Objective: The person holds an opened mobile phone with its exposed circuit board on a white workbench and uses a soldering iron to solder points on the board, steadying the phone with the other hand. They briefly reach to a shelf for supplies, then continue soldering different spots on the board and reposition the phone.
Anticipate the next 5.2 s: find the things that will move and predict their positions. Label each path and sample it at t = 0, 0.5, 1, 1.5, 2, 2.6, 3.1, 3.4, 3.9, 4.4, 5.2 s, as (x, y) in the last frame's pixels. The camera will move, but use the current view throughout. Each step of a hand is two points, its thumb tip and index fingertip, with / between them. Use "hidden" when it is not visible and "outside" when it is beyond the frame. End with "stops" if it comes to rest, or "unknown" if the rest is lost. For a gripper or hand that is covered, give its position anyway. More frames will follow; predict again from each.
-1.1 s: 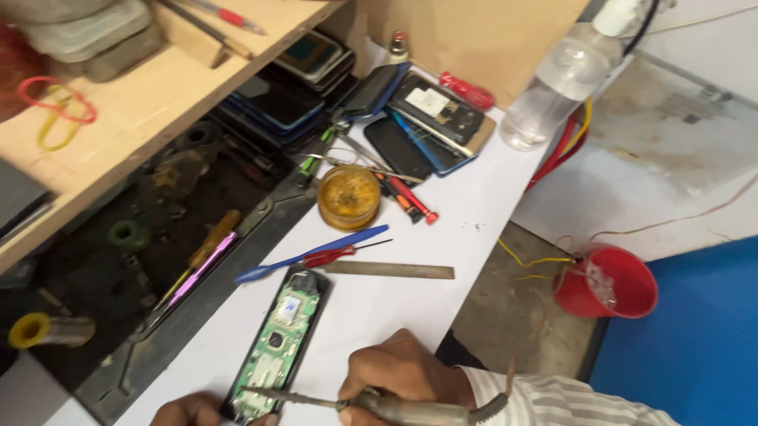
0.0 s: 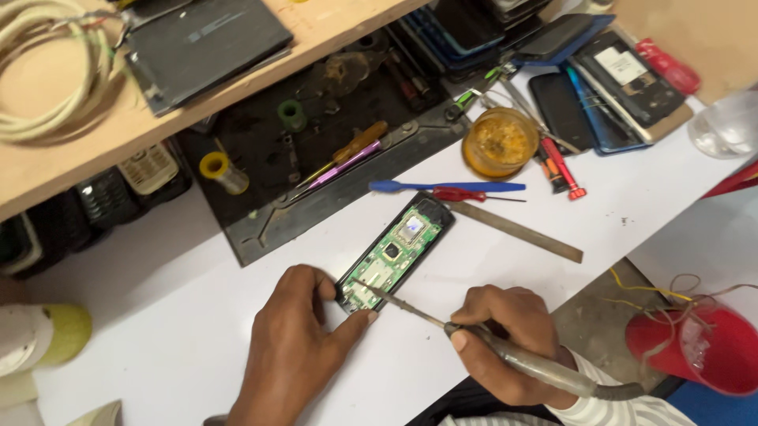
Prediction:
opened black phone with green circuit board: (394, 256) (402, 250) (407, 247) stops
soldering iron: (457, 330) (474, 320) (499, 289) (540, 280) (512, 303) (515, 306) (514, 309) (516, 310) (551, 281) (547, 344) (531, 349)
left hand: (372, 315)/(330, 295) (374, 314)/(337, 287) (358, 294)/(347, 285) (350, 283)/(346, 284) (348, 283)/(347, 285) (348, 283)/(345, 286) (347, 284)/(346, 286) (346, 284)/(346, 287) (384, 318)/(347, 275) (378, 311)/(344, 275) (376, 323)/(349, 277)
right hand: (460, 338)/(470, 324) (479, 320)/(484, 314) (508, 287)/(508, 276) (538, 290)/(532, 270) (514, 307)/(510, 281) (514, 315)/(512, 285) (513, 318)/(512, 286) (514, 318)/(514, 287) (553, 307)/(553, 294) (552, 354)/(545, 317) (532, 366)/(530, 332)

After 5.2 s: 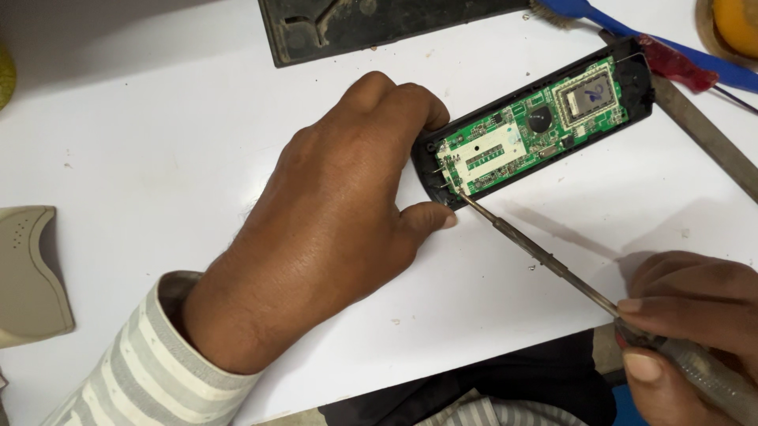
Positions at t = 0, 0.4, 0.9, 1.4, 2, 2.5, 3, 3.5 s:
opened black phone with green circuit board: (534, 127) (534, 125) (525, 127) (508, 132) (511, 126) (517, 124) (520, 132) (504, 139)
soldering iron: (634, 325) (632, 323) (647, 324) (721, 265) (717, 244) (631, 229) (684, 237) (669, 269)
left hand: (451, 224)/(438, 139) (450, 224)/(441, 139) (444, 222)/(433, 140) (459, 192)/(424, 104) (504, 193)/(502, 98) (518, 151)/(487, 51) (476, 147)/(446, 106) (686, 301)/(693, 270)
right hand: (627, 347)/(641, 304) (624, 344)/(639, 304) (645, 334)/(661, 300) (739, 288)/outside (738, 255)/outside (640, 230)/(635, 232) (697, 253)/(728, 231) (705, 304)/(695, 279)

